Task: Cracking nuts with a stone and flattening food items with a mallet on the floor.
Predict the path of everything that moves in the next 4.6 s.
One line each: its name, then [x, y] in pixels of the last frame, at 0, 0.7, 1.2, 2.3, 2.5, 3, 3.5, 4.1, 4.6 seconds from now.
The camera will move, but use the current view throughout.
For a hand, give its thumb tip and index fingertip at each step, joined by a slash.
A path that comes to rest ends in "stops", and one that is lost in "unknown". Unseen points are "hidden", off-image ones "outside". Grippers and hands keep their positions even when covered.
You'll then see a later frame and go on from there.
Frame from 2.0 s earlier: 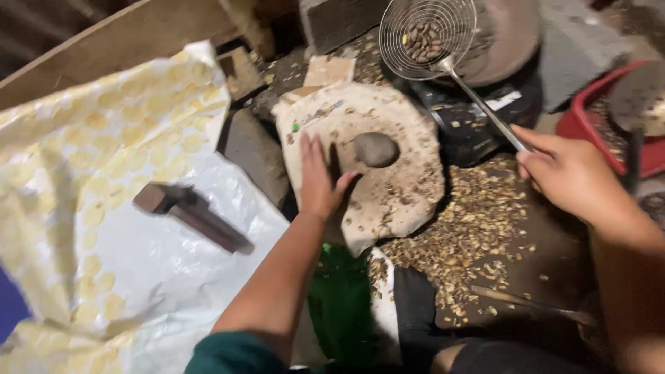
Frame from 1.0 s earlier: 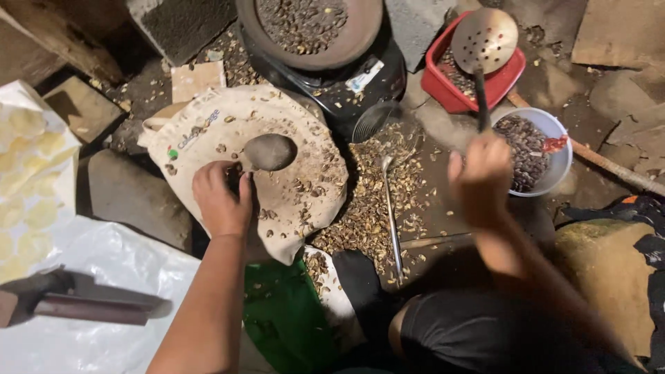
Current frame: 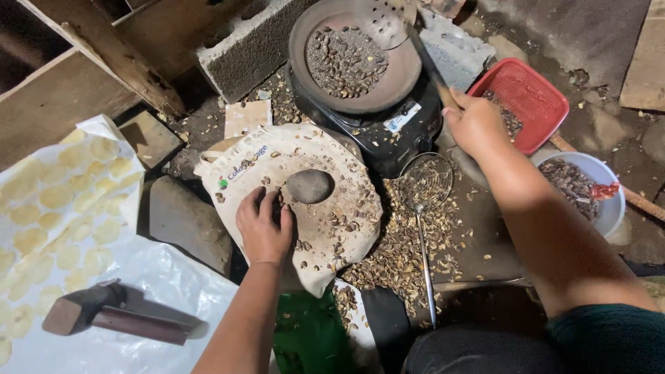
perforated ladle with wooden handle: [422, 54] [419, 77] [384, 82] [383, 80] [388, 93] stops
round grey stone: [310, 186] [310, 186] [310, 186] [310, 186] [310, 186] [327, 179] [302, 180] [293, 197] [295, 179]
right hand: [446, 116]/[449, 95] [478, 101]/[474, 94] [430, 111]/[420, 109] [434, 135]/[431, 114] [372, 152]/[362, 123] [322, 191]/[321, 164] [297, 192]/[296, 165] [295, 207]/[292, 184] [293, 191]/[293, 168]

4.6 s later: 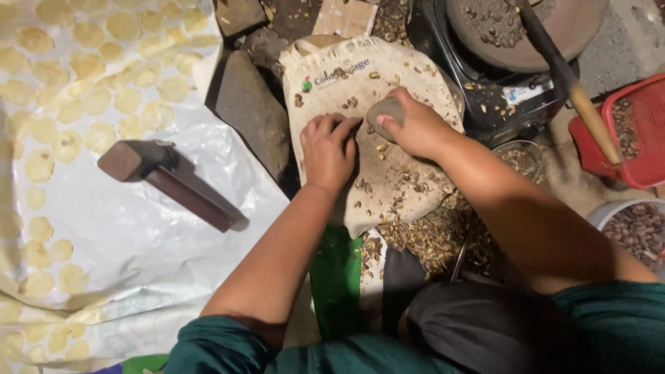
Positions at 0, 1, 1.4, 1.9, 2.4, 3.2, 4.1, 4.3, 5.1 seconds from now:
round grey stone: [386, 115] [374, 135] [370, 137] [380, 129] [374, 133] [376, 128] [365, 134] [375, 122] [364, 132]
left hand: [353, 141]/[360, 126] [353, 137]/[350, 130] [355, 143]/[351, 127] [359, 140]/[356, 134] [353, 142]/[351, 127] [360, 146]/[352, 121] [348, 146]/[345, 128] stops
right hand: [380, 126]/[386, 103] [373, 146]/[364, 130] [371, 149]/[367, 119] [377, 145]/[376, 121] [376, 142]/[376, 112] [378, 143]/[382, 114] [365, 152]/[363, 124] [373, 136]/[378, 108] [367, 143]/[365, 112]

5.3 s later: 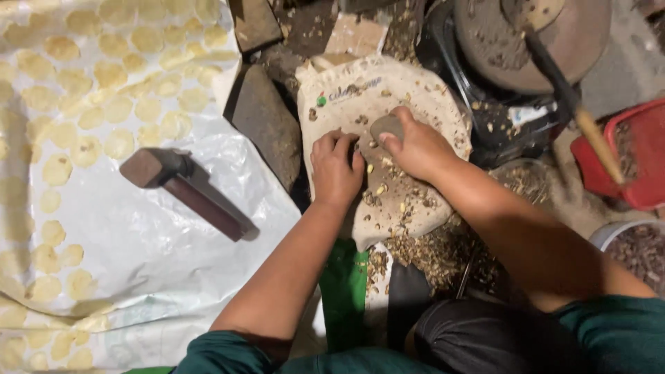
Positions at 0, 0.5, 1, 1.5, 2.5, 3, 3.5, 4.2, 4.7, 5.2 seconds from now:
round grey stone: [388, 130] [390, 140] [387, 136] [420, 128] [446, 132] stops
batch of roasted brown nuts: hidden hidden hidden [350, 152] [361, 170] [382, 165] stops
handful of pale shelled kernels: hidden hidden hidden [381, 177] [381, 177] [381, 177] [381, 177] [381, 177] [381, 177] [388, 191]
left hand: [358, 150]/[358, 137] [367, 148]/[365, 142] [367, 155]/[362, 147] [338, 145]/[351, 137] [362, 180]/[335, 150] [390, 180]/[374, 152] [404, 233]/[397, 223] [385, 231]/[391, 244] [395, 229]/[399, 248] [395, 236]/[406, 237]
right hand: [386, 136]/[393, 115] [390, 153]/[394, 125] [387, 149]/[389, 125] [412, 148]/[407, 124] [411, 158]/[410, 149] [425, 176]/[422, 168] [404, 216]/[409, 229] [414, 184]/[415, 180] [420, 195]/[417, 195] [402, 200]/[396, 196]

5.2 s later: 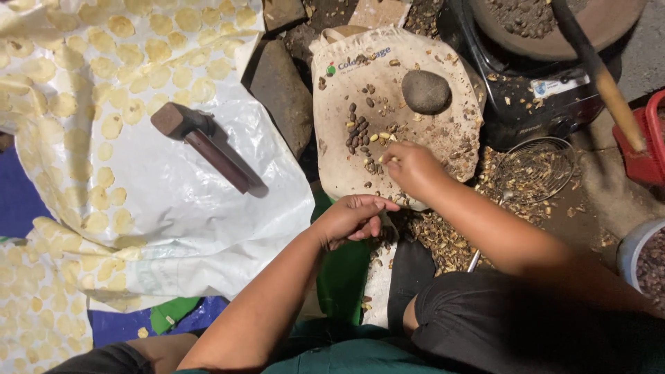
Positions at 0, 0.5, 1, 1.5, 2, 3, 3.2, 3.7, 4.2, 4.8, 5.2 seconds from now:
brown mallet: [197, 140] [197, 140] [197, 140] [197, 140] [197, 140] [197, 140] [197, 140] [220, 168] [252, 161] [145, 20] [228, 63]
handful of pale shelled kernels: [386, 158] [388, 139] [399, 129] [408, 135] [417, 141] [347, 160] [259, 126] [166, 165] [205, 126] [258, 81] [224, 107]
left hand: [378, 203]/[391, 204] [366, 170]/[370, 165] [355, 165]/[357, 165] [362, 174]/[369, 173] [364, 149]/[376, 166] [343, 132]/[346, 151] [241, 112]/[258, 116] [143, 159]/[147, 167] [184, 132]/[182, 125] [241, 85]/[232, 82] [205, 110]/[200, 104]
right hand: [392, 166]/[387, 162] [383, 148]/[385, 141] [386, 139]/[390, 133] [376, 141]/[375, 139] [407, 124]/[404, 124] [420, 123]/[418, 118] [482, 94]/[472, 85] [222, 190]/[248, 156] [247, 168]/[270, 151] [134, 28]/[154, 43] [211, 85]/[250, 71]

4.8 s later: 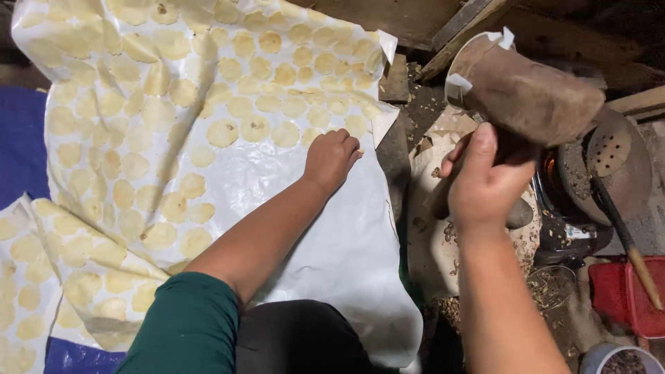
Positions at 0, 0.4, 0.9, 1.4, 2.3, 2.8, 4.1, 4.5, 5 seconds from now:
brown mallet: [499, 130] [394, 143] [388, 188] [491, 138] [395, 145] [418, 139] [378, 170] [385, 147] [369, 174]
handful of pale shelled kernels: [357, 152] [322, 161] [319, 156] [361, 153] [327, 164] [339, 163] [324, 166] [309, 161] [303, 169]
left hand: [362, 154]/[354, 147] [328, 163]/[325, 156] [321, 161]/[319, 155] [362, 153]/[353, 150] [327, 166]/[326, 161] [336, 166]/[331, 161] [329, 165]/[320, 161] [315, 165]/[305, 163] [308, 171]/[304, 165]
right hand: [477, 126]/[467, 139] [373, 153]/[395, 153] [374, 188]/[395, 186] [462, 138]/[447, 161] [375, 152]/[400, 145] [393, 149]/[400, 149] [366, 176]/[381, 167] [367, 158]/[390, 157] [361, 177]/[389, 168]

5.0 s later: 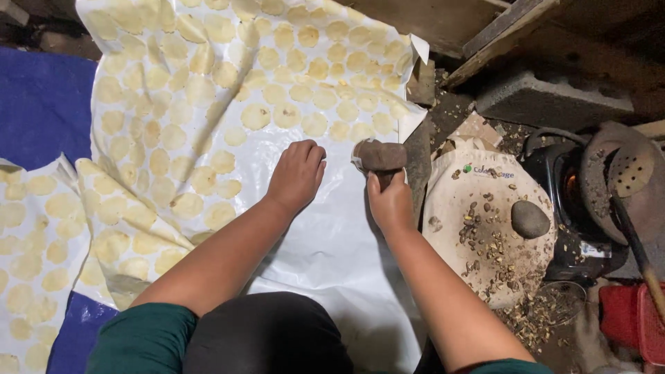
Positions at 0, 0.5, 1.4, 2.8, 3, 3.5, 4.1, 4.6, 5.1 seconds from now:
brown mallet: [382, 171] [385, 172] [385, 171] [440, 127] [360, 157] [358, 156] [353, 168] [368, 150] [371, 133]
handful of pale shelled kernels: [321, 160] [321, 156] [319, 155] [336, 154] [317, 148] [309, 157] hidden hidden hidden
left hand: [325, 163]/[321, 157] [320, 160]/[321, 152] [321, 159]/[322, 151] [337, 158]/[334, 153] [320, 156]/[321, 154] [314, 161]/[311, 157] [309, 157]/[303, 155] [297, 164]/[297, 160] [317, 152]/[313, 126]
right hand: [374, 174]/[401, 168] [376, 174]/[396, 166] [376, 174]/[397, 167] [410, 136]/[413, 139] [349, 167]/[370, 164] [348, 164]/[368, 162] [347, 167]/[370, 157] [353, 156]/[373, 153] [352, 141]/[371, 150]

